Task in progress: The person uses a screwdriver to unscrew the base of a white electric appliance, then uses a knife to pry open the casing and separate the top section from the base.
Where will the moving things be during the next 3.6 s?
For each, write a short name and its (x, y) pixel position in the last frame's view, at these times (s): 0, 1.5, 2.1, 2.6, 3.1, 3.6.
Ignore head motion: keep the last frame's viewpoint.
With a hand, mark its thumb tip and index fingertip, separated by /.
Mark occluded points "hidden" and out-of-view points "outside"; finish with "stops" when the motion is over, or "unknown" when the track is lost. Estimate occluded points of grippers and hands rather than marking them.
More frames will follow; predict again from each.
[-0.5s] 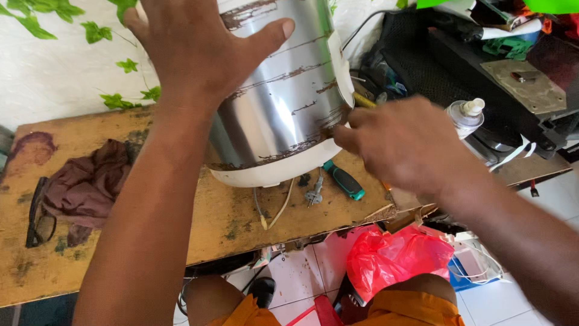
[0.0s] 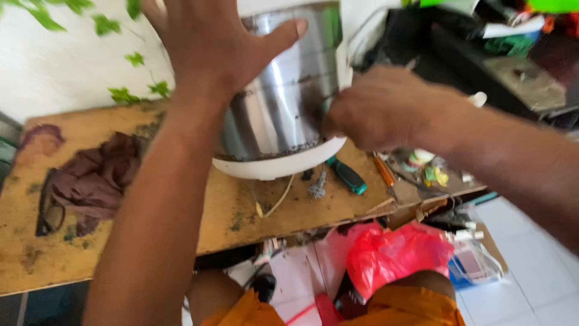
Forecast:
steel rice cooker body with white lid: (279, 72) (267, 71) (267, 83) (249, 81) (255, 82) (263, 67)
round white plastic cooker base: (280, 163) (280, 166) (276, 186) stops
left hand: (296, 29)/outside (235, 2)/outside (250, 28)/outside (205, 98)/(136, 41) (188, 92)/(169, 75) (203, 65)/(177, 63)
right hand: (358, 125)/(340, 138) (361, 130)/(328, 136) (347, 136)/(337, 125) (343, 112)/(340, 110) (345, 119)/(335, 116) (351, 116)/(347, 114)

